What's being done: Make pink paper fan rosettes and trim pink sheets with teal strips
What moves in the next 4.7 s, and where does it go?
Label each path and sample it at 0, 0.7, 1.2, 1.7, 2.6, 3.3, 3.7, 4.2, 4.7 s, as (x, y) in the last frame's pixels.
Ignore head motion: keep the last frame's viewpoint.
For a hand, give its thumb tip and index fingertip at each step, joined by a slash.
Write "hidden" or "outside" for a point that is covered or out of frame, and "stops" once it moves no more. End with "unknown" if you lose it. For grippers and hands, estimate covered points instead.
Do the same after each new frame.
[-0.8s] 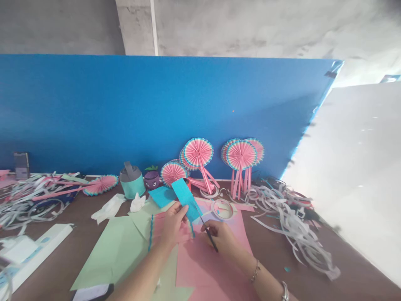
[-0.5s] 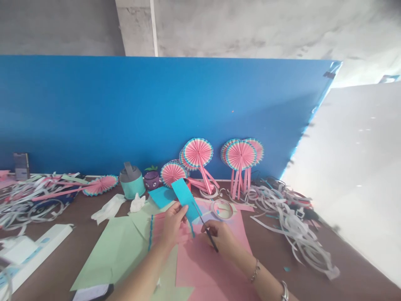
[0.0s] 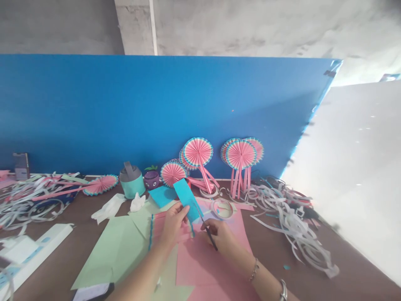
teal paper rectangle: (188, 200) (191, 206) (189, 204) (189, 205) (190, 206) (190, 210) (192, 211) stops

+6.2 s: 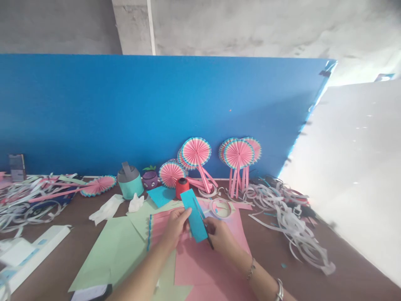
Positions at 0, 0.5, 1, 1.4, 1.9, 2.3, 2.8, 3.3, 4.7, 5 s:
teal paper rectangle: (194, 216) (195, 216) (196, 217) (197, 219) (199, 221) (199, 221) (200, 223) (193, 214) (183, 201) (183, 201)
black-handled scissors: (206, 227) (206, 227) (207, 225) (207, 224) (207, 223) (207, 223) (208, 223) (211, 219) (204, 226) (203, 227)
left hand: (193, 208)/(190, 222) (194, 208)/(191, 222) (195, 209)/(191, 224) (197, 211)/(193, 225) (198, 213)/(194, 227) (198, 213)/(193, 227) (199, 215)/(193, 228) (192, 206)/(187, 220) (181, 200)/(178, 212) (182, 201)/(179, 214)
right hand: (208, 236)/(203, 234) (208, 236)/(202, 233) (207, 234)/(202, 233) (206, 233)/(202, 232) (206, 233)/(203, 231) (207, 233)/(204, 231) (206, 232)/(203, 230) (202, 224)/(204, 220) (197, 236)/(200, 231) (197, 237)/(199, 233)

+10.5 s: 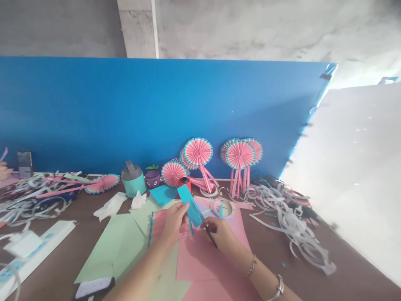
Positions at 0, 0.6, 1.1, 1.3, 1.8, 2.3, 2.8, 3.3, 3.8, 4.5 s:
teal paper rectangle: (190, 206) (191, 206) (192, 207) (192, 207) (192, 210) (194, 213) (198, 217) stops
left hand: (190, 203)/(186, 215) (192, 204)/(187, 216) (193, 205)/(188, 218) (191, 203)/(188, 215) (192, 204)/(187, 216) (193, 206)/(187, 219) (197, 209)/(192, 223) stops

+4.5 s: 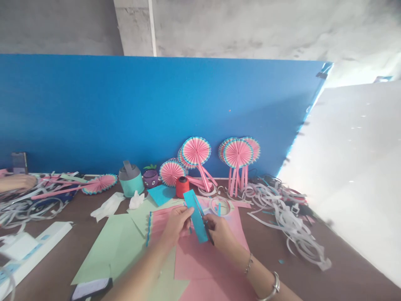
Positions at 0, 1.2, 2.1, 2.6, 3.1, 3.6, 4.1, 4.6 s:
teal paper rectangle: (196, 216) (199, 222) (193, 212) (181, 197) (178, 195) (181, 197) stops
left hand: (195, 208)/(190, 221) (195, 208)/(190, 222) (190, 203)/(186, 215) (183, 198)/(181, 210) (180, 197)/(177, 210) (182, 199)/(181, 210) stops
right hand: (206, 232)/(202, 229) (204, 231)/(199, 226) (202, 223)/(203, 216) (202, 229)/(201, 221) (201, 232)/(199, 225) stops

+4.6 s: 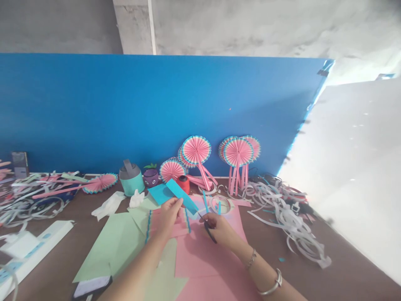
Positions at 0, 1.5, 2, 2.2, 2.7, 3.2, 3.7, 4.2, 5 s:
teal paper rectangle: (182, 196) (182, 197) (182, 197) (183, 197) (186, 200) (190, 203) stops
left hand: (184, 198)/(181, 209) (183, 199)/(181, 209) (182, 198)/(179, 209) (183, 198)/(179, 209) (186, 200)/(182, 210) (190, 202)/(184, 214) (191, 203)/(187, 214) (191, 203)/(187, 214) (188, 200)/(186, 210)

